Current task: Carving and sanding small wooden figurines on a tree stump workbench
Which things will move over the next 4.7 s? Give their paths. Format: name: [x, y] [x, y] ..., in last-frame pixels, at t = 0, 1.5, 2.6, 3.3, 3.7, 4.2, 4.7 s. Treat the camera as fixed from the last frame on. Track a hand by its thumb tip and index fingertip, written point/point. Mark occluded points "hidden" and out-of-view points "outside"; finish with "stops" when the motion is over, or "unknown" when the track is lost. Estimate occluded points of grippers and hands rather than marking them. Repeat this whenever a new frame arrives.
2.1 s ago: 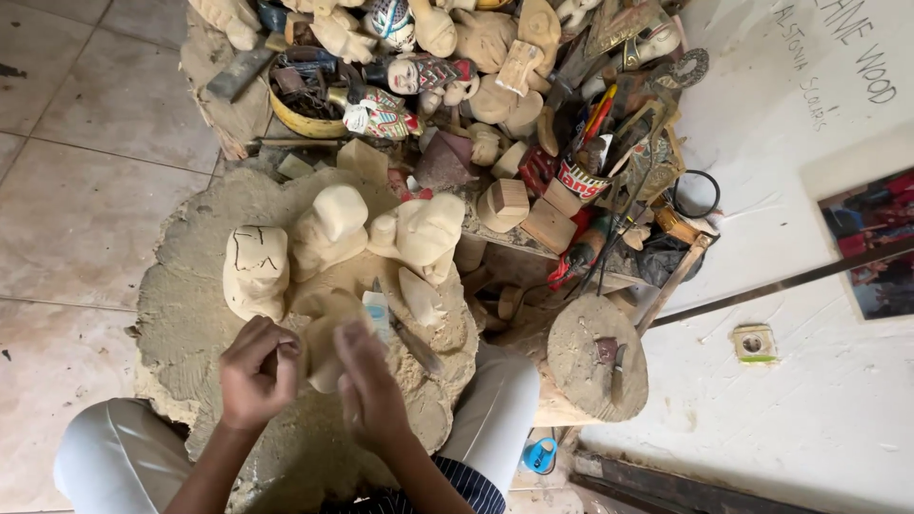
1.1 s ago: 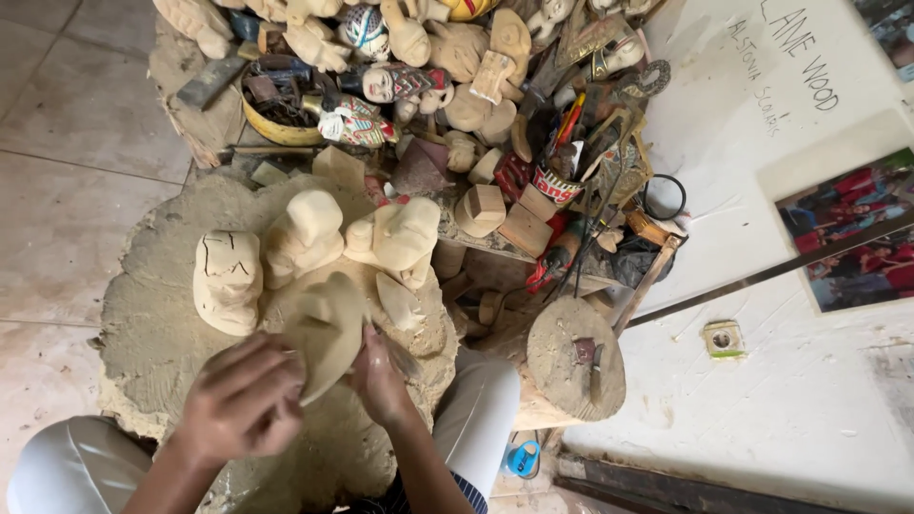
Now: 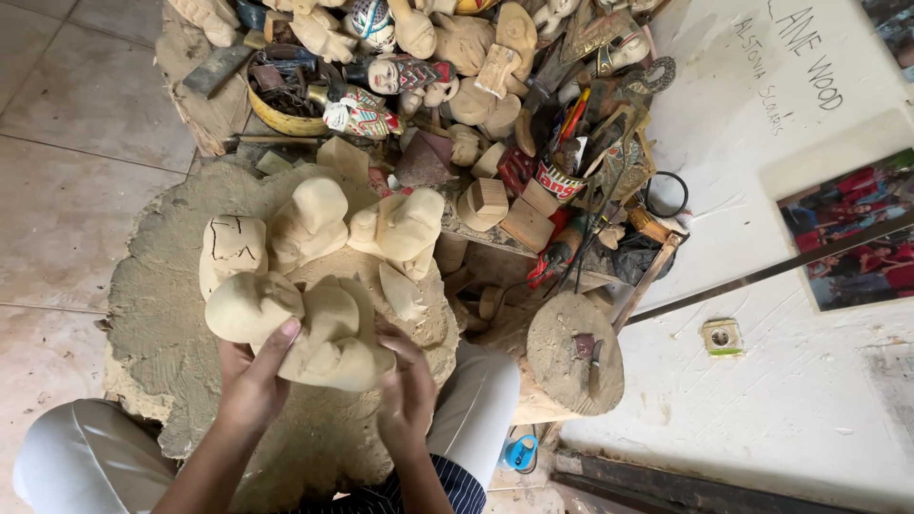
pale wooden figurine with carved face: [303, 331] [302, 317] [320, 340] [275, 347] [236, 355] [110, 282] [315, 138]
pale wooden figurine with blocky head: [310, 224] [310, 224] [310, 224] [310, 224] [293, 211] [317, 303] [321, 360]
left hand: [294, 328]/[287, 289] [267, 258]/[303, 216] [329, 396]/[303, 311] [276, 396]/[230, 328] [267, 399]/[192, 342] [163, 353]/outside [297, 186]/[286, 116]
right hand: [387, 367]/[379, 340] [356, 319]/[348, 290] [362, 361]/[349, 334] [353, 271]/[365, 250] [296, 214]/[324, 176] [336, 315]/[367, 258] [312, 374]/[342, 328]

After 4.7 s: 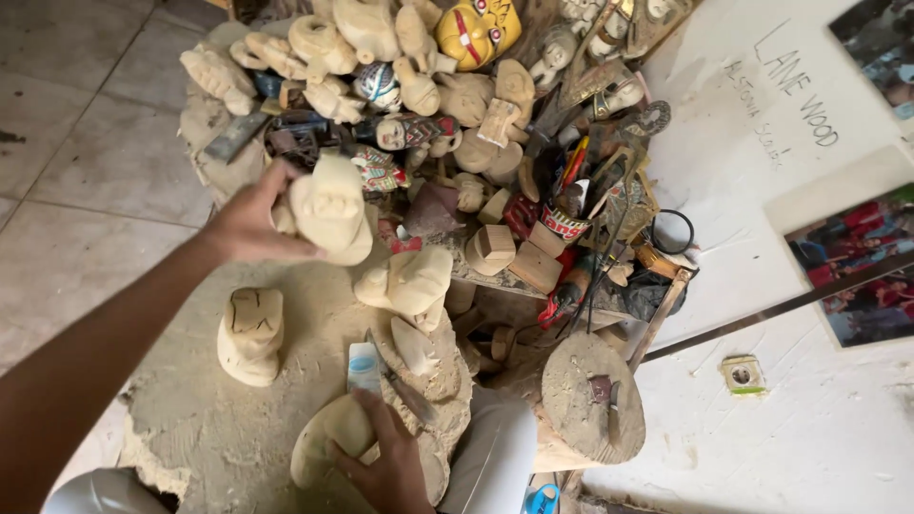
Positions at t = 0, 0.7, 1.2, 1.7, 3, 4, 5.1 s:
pale wooden figurine with carved face: [328, 211] [319, 263] stops
pale wooden figurine with blocky head: [337, 440] [345, 410] [338, 426] [328, 409] [325, 400] [322, 384] [351, 411]
maroon sandpaper with blue-white backing: [364, 368] [364, 368] [364, 368] [364, 368] [384, 347] [344, 371] [371, 357]
left hand: [311, 257]/[301, 192] [302, 295]/[309, 239] [154, 224]/[158, 214] [354, 455]/[305, 380] [352, 435]/[301, 371] [348, 413]/[300, 358] [358, 437]/[339, 365]
right hand: [328, 445]/[356, 395] [331, 437]/[357, 387] [351, 455]/[352, 385] [332, 392]/[348, 368] [390, 359]/[386, 344] [349, 396]/[342, 367] [376, 375]/[363, 357]

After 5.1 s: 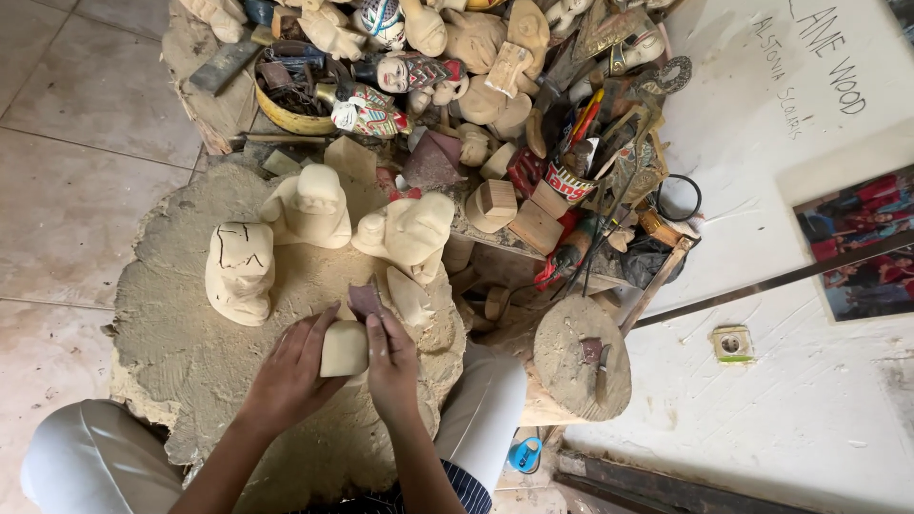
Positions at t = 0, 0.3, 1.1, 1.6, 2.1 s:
pale wooden figurine with blocky head: [343, 351] [338, 356] [319, 335] [330, 332] [334, 333]
maroon sandpaper with blue-white backing: [366, 301] [390, 331] [365, 313] [369, 306] [374, 306]
left hand: [350, 381]/[332, 309] [330, 380]/[341, 307] [331, 320]/[331, 307] [331, 318]/[335, 304] [333, 324]/[334, 329]
right hand: [370, 319]/[357, 300] [399, 333]/[392, 320] [366, 328]/[355, 294] [370, 327]/[363, 295] [378, 329]/[384, 296]

